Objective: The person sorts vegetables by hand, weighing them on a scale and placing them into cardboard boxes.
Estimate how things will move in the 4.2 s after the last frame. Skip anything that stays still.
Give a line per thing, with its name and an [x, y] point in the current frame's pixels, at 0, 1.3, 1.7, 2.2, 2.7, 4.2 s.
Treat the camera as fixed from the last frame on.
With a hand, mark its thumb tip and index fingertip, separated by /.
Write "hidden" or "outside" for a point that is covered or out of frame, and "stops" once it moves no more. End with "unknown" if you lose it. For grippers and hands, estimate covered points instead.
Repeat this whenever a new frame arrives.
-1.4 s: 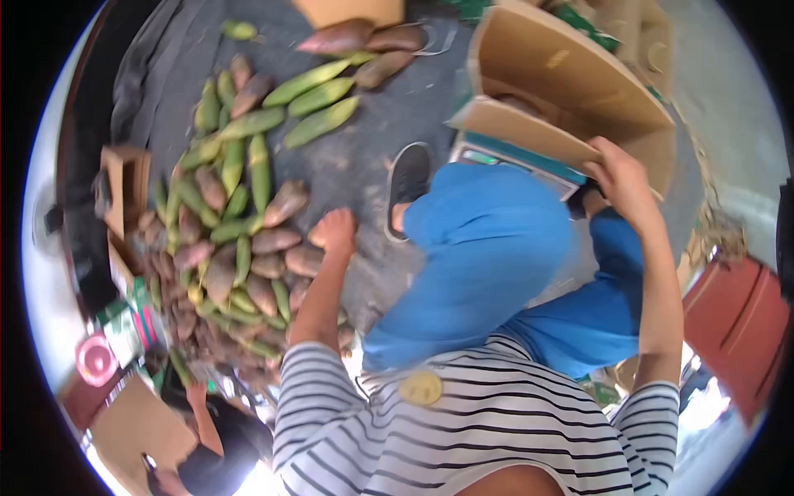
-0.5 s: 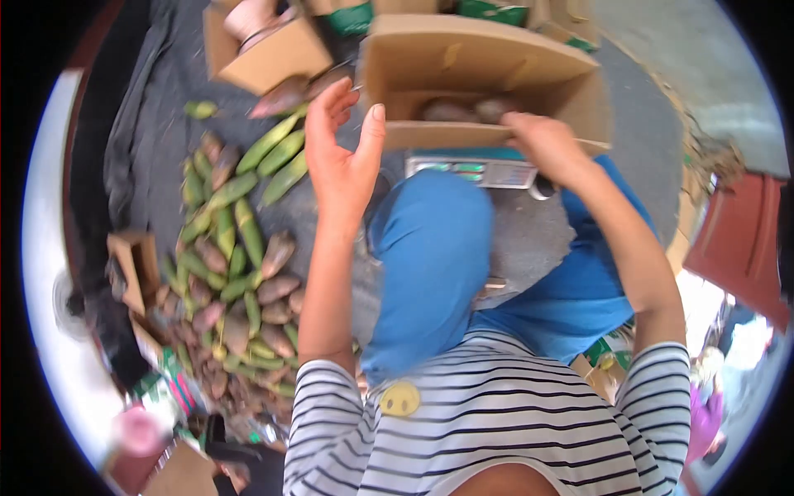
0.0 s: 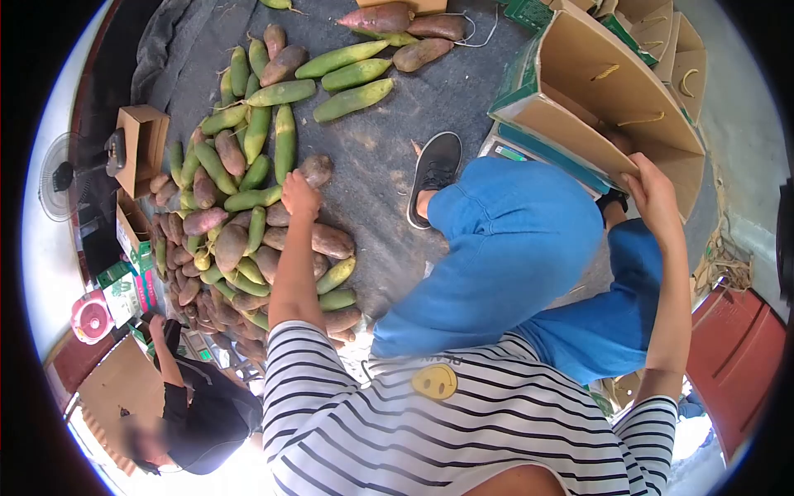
purple-brown sweet potato: [314, 172] [365, 188] [594, 63] hidden hidden hidden
purple-brown sweet potato: [330, 241] [330, 241] [330, 241] [330, 241] [327, 240] [645, 88]
left hand: [312, 188]/[296, 169] [379, 199]/[352, 192] [601, 127]/[569, 35] [470, 108]/[459, 63] [328, 242]/[327, 249] [677, 126]/[657, 27]

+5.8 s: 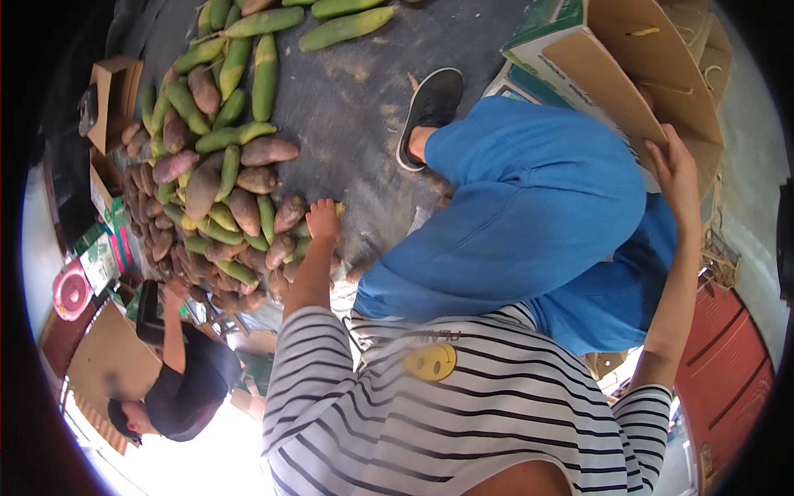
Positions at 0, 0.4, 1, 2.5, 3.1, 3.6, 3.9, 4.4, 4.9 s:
yellow-green radish: [335, 212] [366, 62] [617, 55] stops
reddish-brown sweet potato: [290, 213] [290, 213] [290, 213] [512, 17] hidden hidden hidden hidden hidden
left hand: [335, 219]/[328, 203] [431, 84]/[367, 37] [348, 173]/[340, 163] [555, 79]/outside [450, 130]/[436, 102] [345, 204]/[343, 206] [330, 233]/[321, 234] [337, 227]/[326, 223] [320, 254]/[316, 240]
right hand: [649, 143]/[653, 130] [653, 148]/[661, 140] [649, 143]/[660, 118] [651, 150]/[662, 145] [648, 150]/[658, 141] [655, 161]/[669, 142] [655, 163]/[670, 139] [652, 155]/[664, 128] [651, 147]/[659, 125]

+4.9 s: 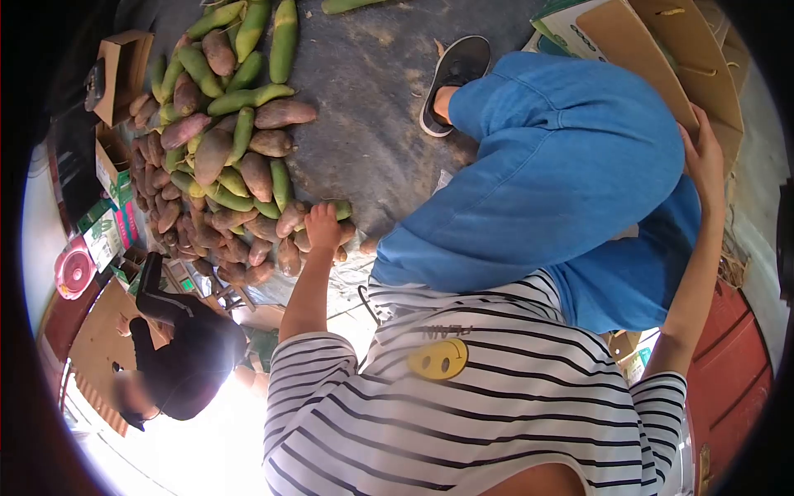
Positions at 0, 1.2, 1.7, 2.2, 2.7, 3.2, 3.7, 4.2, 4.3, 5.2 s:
green radish: [334, 210] [362, 97] hidden [669, 99] stops
left hand: [335, 221]/[331, 206] [392, 111]/[356, 98] unknown
right hand: [679, 122]/[686, 103] [679, 125]/[689, 108] [680, 129]/[692, 128] [681, 133]/[688, 126] [770, 204]/[770, 200] [698, 288]/[711, 284] [690, 277]/[696, 268] [689, 273]/[695, 270] [689, 271]/[698, 270] [710, 294]/[729, 259]

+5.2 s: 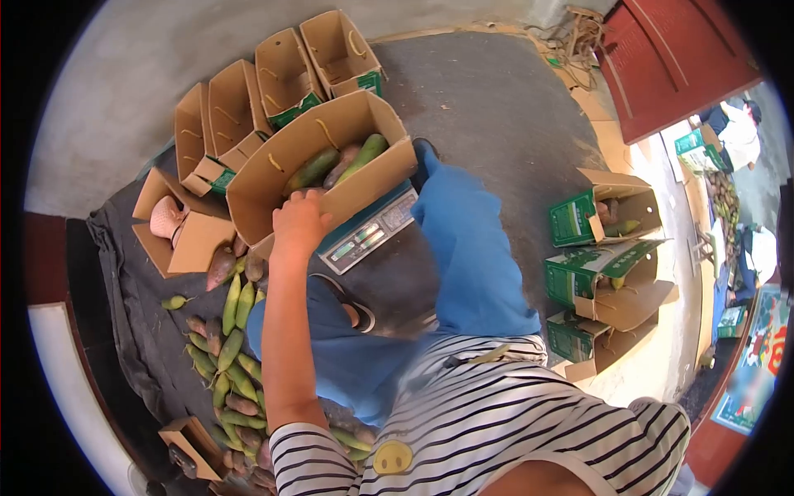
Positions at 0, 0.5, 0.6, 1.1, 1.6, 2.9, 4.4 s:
left hand: [327, 220]/[313, 200] [326, 222]/[313, 199] [328, 222]/[314, 199] [329, 219]/[316, 200] [330, 218]/[317, 201] [341, 427]/[335, 423] [241, 214]/[222, 224]
right hand: [437, 216]/[432, 161] [441, 207]/[437, 152] [438, 199]/[435, 158] [411, 186]/[408, 153] [370, 175]/[368, 148] [259, 288]/[257, 279] [447, 140]/[449, 143]

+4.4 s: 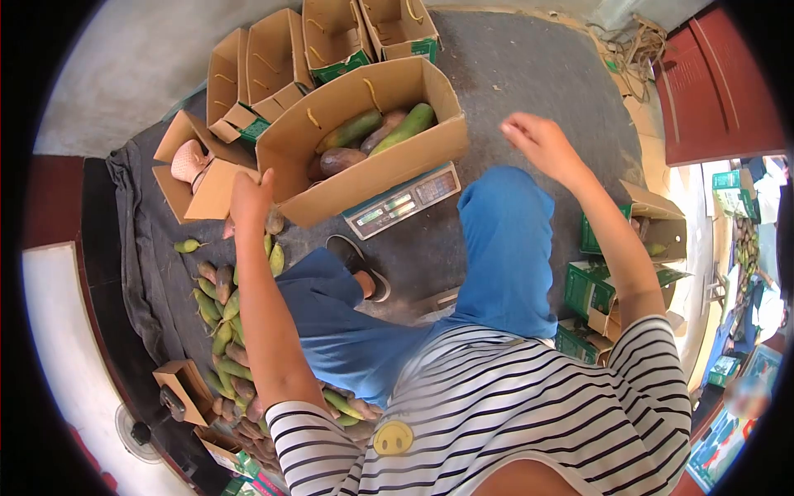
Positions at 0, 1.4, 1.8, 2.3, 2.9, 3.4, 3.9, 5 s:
cardboard produce box with yellow handles: [362, 143] [621, 156] [628, 168] [624, 162] stops
cardboard produce box with yellow handles: [401, 29] [401, 29] [401, 29] [401, 29] [403, 25] [516, 90] [507, 91] [351, 132]
yellow-green radish: [350, 131] [608, 138] [614, 153] [614, 153] hidden hidden hidden hidden
reddish-brown sweet potato: [342, 160] [605, 158] [617, 166] hidden hidden hidden hidden hidden
green radish: [406, 128] [644, 155] [633, 173] [633, 173] hidden hidden hidden hidden
left hand: [270, 169]/[248, 177] [580, 156]/[575, 166] [500, 145]/[495, 143] [411, 212]/[402, 197] [394, 213]/[389, 203] [414, 222]/[405, 203] [400, 211]/[399, 199] [399, 229]/[397, 211]
right hand: [507, 129]/[507, 132] [674, 143]/[677, 147] [639, 151]/[639, 144] [545, 107]/[541, 103] [424, 51]/[426, 48] [569, 123]/[578, 125] [509, 101]/[513, 89] [389, 163]/[377, 148]

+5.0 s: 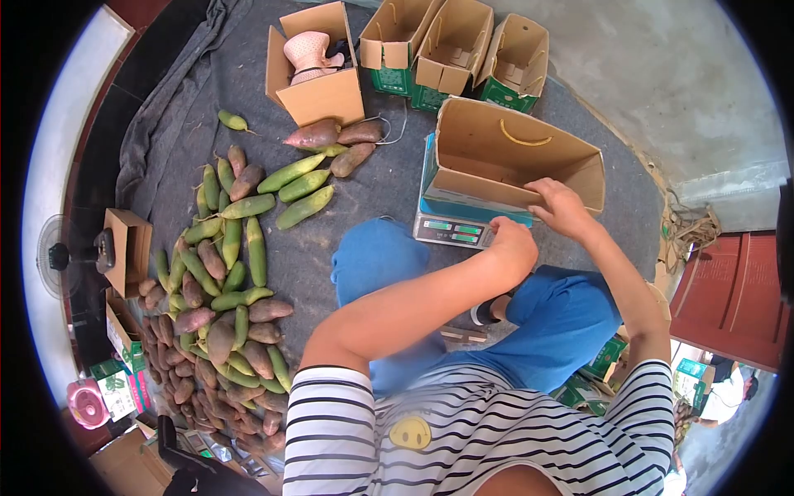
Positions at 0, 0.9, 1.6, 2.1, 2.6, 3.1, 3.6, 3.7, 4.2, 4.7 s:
long green radish: [290, 174] [290, 174] [290, 174] [290, 174] [290, 174] [290, 174] [290, 174] [290, 174] [288, 172] [287, 190]
left hand: [511, 261]/[513, 246] [515, 250]/[517, 240] [537, 234]/[535, 224] [526, 178]/[522, 166] [324, 181]/[313, 176] [323, 210]/[318, 192] [312, 184]/[304, 171] [315, 190]/[309, 177] [313, 174]/[306, 153] [339, 173]/[328, 152]

